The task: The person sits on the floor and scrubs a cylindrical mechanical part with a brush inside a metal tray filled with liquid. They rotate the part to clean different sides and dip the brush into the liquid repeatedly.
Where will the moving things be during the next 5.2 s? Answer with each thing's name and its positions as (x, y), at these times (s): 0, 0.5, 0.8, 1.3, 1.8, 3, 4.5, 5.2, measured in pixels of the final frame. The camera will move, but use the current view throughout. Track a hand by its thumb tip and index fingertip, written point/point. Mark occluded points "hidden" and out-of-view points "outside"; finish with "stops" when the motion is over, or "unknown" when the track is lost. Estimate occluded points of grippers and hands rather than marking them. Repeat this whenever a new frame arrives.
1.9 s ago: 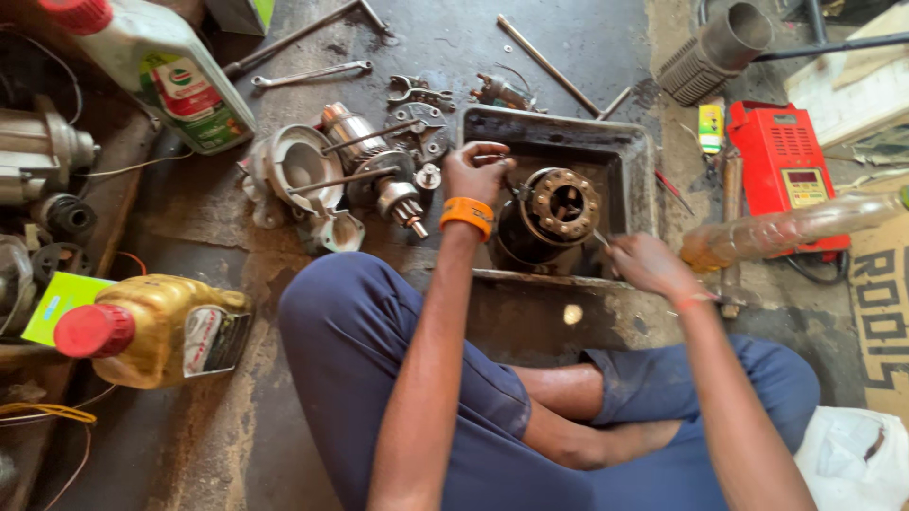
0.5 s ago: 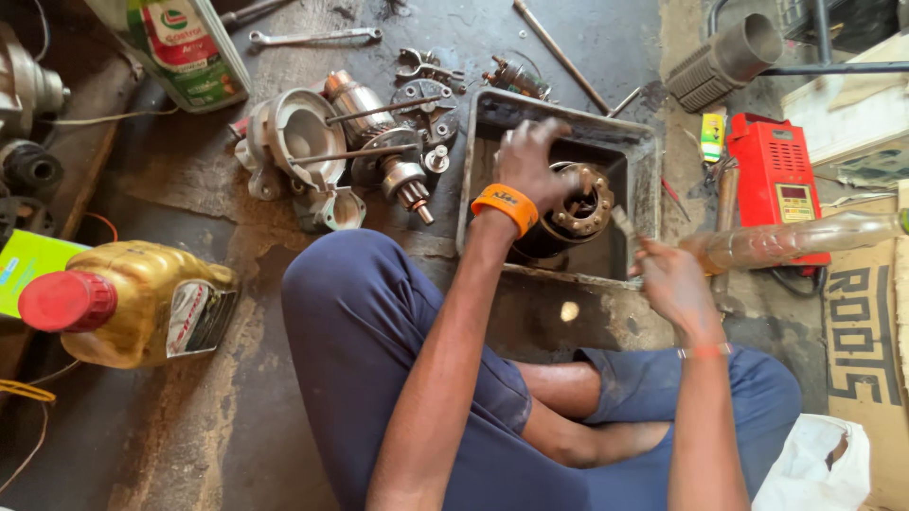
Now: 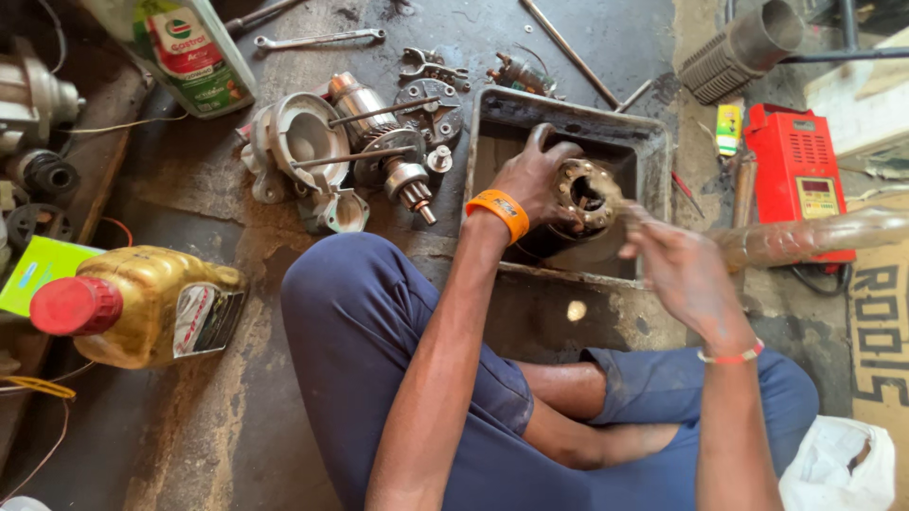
small cleaning brush: (619, 204) (589, 194) (591, 205) (614, 234) (607, 243) (611, 243) (610, 209) (623, 196)
left hand: (575, 228)/(575, 153) (576, 221)/(566, 163) (572, 210)/(568, 161) (573, 221)/(569, 158) (566, 219)/(574, 158) (580, 236)/(565, 152) (584, 235)/(575, 146) (584, 227)/(571, 156)
right hand: (642, 245)/(633, 222) (615, 233)/(607, 231) (620, 240)/(611, 237) (628, 265)/(620, 262) (614, 270)/(607, 262) (629, 265)/(620, 255) (618, 250)/(612, 235) (628, 225)/(622, 222)

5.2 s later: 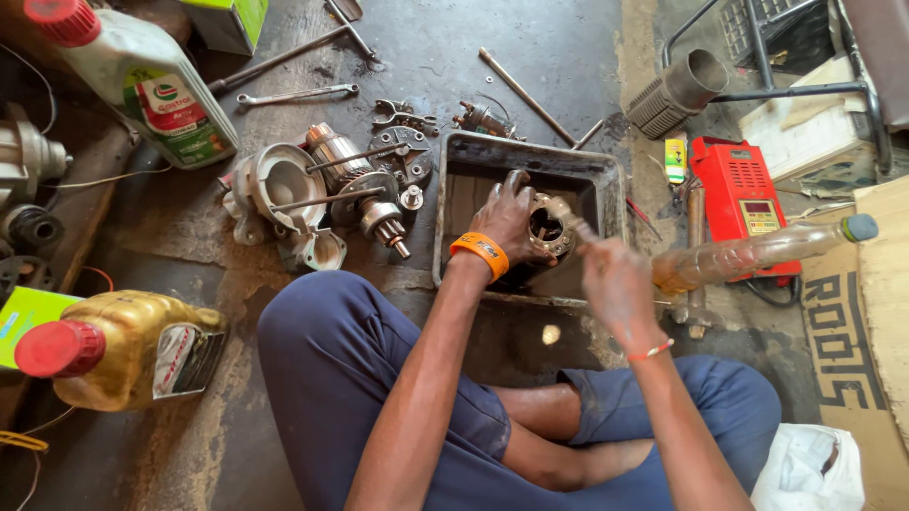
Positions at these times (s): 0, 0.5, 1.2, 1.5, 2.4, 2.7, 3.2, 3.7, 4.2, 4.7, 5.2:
small cleaning brush: (577, 226) (573, 212) (599, 243) (576, 224) (609, 251) (582, 270) (581, 285) (576, 291) (575, 288) (577, 279) (577, 249)
left hand: (548, 256)/(530, 192) (549, 257)/(529, 187) (548, 258)/(531, 184) (548, 255)/(534, 187) (537, 250)/(479, 173) (504, 292)/(471, 278) (487, 296)/(475, 287) (512, 298)/(475, 255) (557, 260)/(483, 203) (559, 250)/(484, 191) (571, 256)/(534, 182)
right hand: (584, 251)/(579, 249) (581, 244)/(577, 252) (607, 272)/(601, 258) (584, 256)/(577, 253) (614, 277)/(607, 264) (592, 286)/(583, 287) (594, 301)/(585, 289) (586, 307)/(583, 291) (577, 310)/(578, 288) (573, 300)/(582, 276) (585, 261)/(577, 251)

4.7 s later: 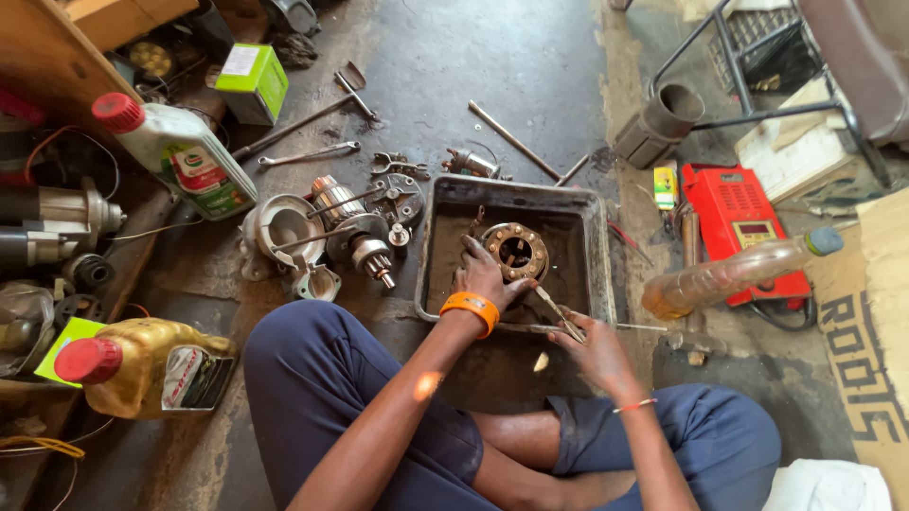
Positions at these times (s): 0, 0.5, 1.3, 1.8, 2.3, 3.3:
small cleaning brush: (558, 312) (564, 284) (554, 283) (562, 271) (544, 296) (544, 279)
left hand: (536, 285)/(462, 235) (546, 290)/(502, 224) (542, 288)/(504, 225) (540, 287)/(505, 225) (528, 297)/(508, 224) (539, 297)/(518, 223)
right hand: (554, 333)/(565, 309) (572, 295)/(566, 286) (570, 305)/(564, 294) (575, 308)/(566, 286) (569, 313)/(563, 298) (565, 300)/(562, 302)

